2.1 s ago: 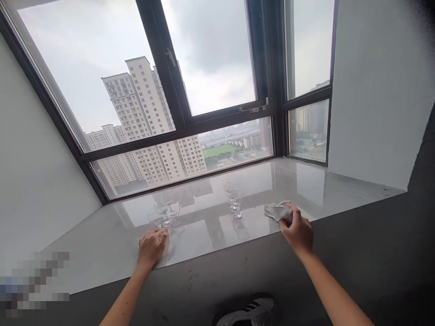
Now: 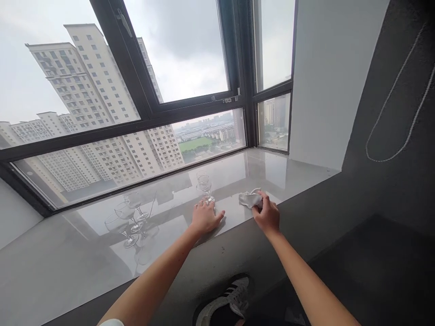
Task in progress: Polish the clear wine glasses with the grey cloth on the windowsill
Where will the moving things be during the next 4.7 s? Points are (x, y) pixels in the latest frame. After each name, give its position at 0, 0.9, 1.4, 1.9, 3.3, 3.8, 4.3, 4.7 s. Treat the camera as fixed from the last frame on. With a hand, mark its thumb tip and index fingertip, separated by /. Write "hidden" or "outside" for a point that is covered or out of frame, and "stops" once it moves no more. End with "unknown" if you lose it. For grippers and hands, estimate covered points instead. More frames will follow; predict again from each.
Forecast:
clear wine glass: (203, 184) (203, 184) (203, 184) (203, 184) (151, 223) (177, 211) (197, 196) (197, 194)
clear wine glass: (209, 197) (159, 206) stops
clear wine glass: (206, 190) (161, 197) (156, 197) stops
left hand: (224, 210)/(215, 203) (171, 214)/(169, 211) (166, 220)/(163, 211) (209, 206)/(207, 195) (168, 243)/(170, 228) (190, 228)/(193, 218) (198, 205)/(201, 214) (199, 204)/(200, 216)

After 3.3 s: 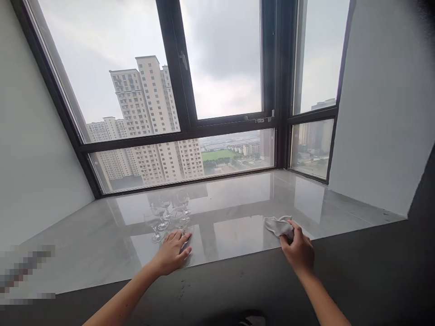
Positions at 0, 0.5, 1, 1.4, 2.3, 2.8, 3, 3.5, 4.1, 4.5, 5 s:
grey cloth: (279, 227) (281, 228) (281, 226) (280, 227) (260, 208) (244, 209) (239, 215) (236, 215) (246, 209) (258, 229) (256, 230)
clear wine glass: (181, 224) (207, 219) (227, 210) (229, 211) (230, 217) (228, 215) (226, 219) (223, 218) (218, 206) (218, 200) (226, 206)
left hand: (188, 248)/(191, 234) (212, 239)/(215, 229) (222, 217)/(224, 227) (223, 217)/(222, 229) (226, 222)/(222, 234) (223, 220)/(220, 232) (220, 222)/(215, 232) (217, 219)/(209, 228) (213, 208)/(215, 224) (216, 209)/(221, 217) (221, 213)/(224, 223)
right hand: (283, 233)/(288, 222) (284, 234)/(289, 222) (285, 234)/(288, 223) (285, 235)/(288, 223) (264, 213)/(270, 198) (246, 216)/(246, 199) (243, 219)/(240, 202) (238, 221)/(236, 206) (247, 215)/(250, 201) (266, 235)/(266, 222) (264, 234)/(266, 223)

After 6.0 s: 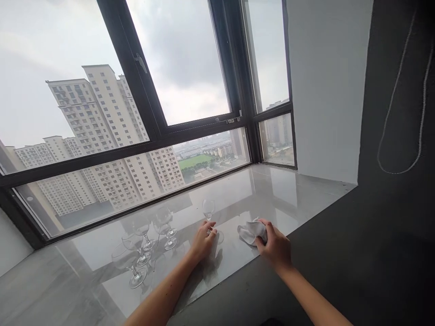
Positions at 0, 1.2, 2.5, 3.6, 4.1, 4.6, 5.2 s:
left hand: (214, 230)/(217, 224) (223, 239)/(215, 218) (220, 235)/(219, 231) (219, 233)/(217, 220) (200, 220)/(201, 214) (170, 214)/(153, 210) (175, 213)/(158, 210)

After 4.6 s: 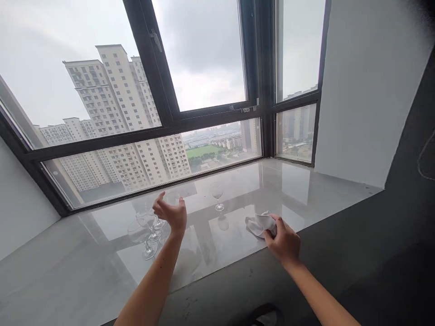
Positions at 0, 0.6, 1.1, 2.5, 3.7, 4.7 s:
grey cloth: (261, 225) (261, 226) (261, 225) hidden (272, 223) (272, 223)
clear wine glass: (173, 208) (177, 207) (206, 214) (211, 213) stops
left hand: (180, 199)/(164, 193) (184, 198)/(169, 194) (211, 206)/(199, 195) (216, 213)/(208, 201) stops
right hand: (269, 227)/(269, 217) (269, 228)/(269, 217) (269, 227)/(268, 217) (246, 232)/(236, 212) (259, 255)/(242, 229) (257, 252)/(244, 223)

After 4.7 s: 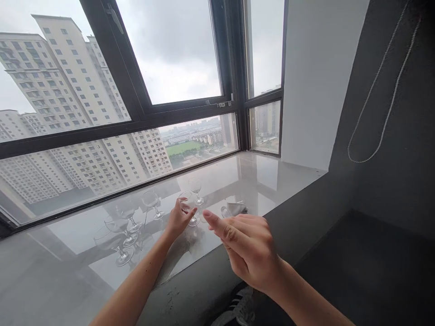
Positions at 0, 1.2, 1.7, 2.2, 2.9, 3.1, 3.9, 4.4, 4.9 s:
grey cloth: (234, 208) (234, 208) (234, 208) (230, 211) (231, 216) (231, 206) (236, 196) (233, 201) (228, 206)
clear wine glass: (188, 209) (188, 209) (189, 209) (188, 208) (191, 208) (191, 205) (206, 209) (211, 213) (214, 213)
left hand: (195, 208)/(187, 200) (195, 208)/(187, 200) (196, 208)/(188, 201) (195, 209)/(187, 199) (195, 214)/(194, 217) (196, 212)/(197, 216) (201, 214)/(201, 218) (204, 219)/(203, 222) (207, 221)/(202, 229)
right hand: (223, 236)/(207, 211) (222, 236)/(209, 213) (221, 234)/(207, 212) (236, 218)/(239, 195) (240, 214)/(241, 194) (235, 204)/(246, 187) (237, 197)/(253, 177) (234, 203)/(247, 178) (224, 208)/(236, 188)

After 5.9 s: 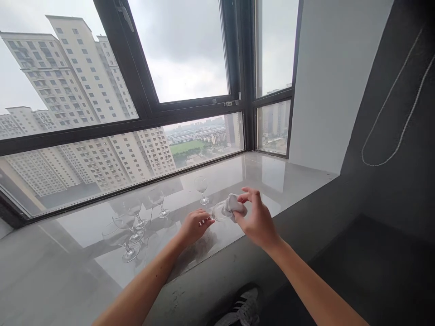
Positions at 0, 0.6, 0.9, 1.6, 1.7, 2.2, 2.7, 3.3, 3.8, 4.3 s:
grey cloth: (235, 206) (237, 210) (233, 211) (232, 215) (233, 216) (236, 206) (243, 225) (249, 209) stops
clear wine glass: (220, 212) (223, 213) (222, 215) (224, 219) (224, 220) (207, 203) (204, 203) (201, 204) (203, 206) (206, 205)
left hand: (214, 219)/(207, 228) (213, 219)/(210, 225) (213, 218)/(213, 222) (216, 223)/(216, 227) (215, 223)/(217, 224) (203, 209)/(202, 210) unknown
right hand: (237, 210)/(240, 193) (236, 205)/(240, 187) (234, 209)/(250, 188) (236, 215)/(236, 190) (237, 215)/(239, 192) (238, 216)/(240, 184) (241, 230)/(237, 190) (254, 210)/(258, 193) (253, 211)/(261, 195) (253, 211)/(261, 196)

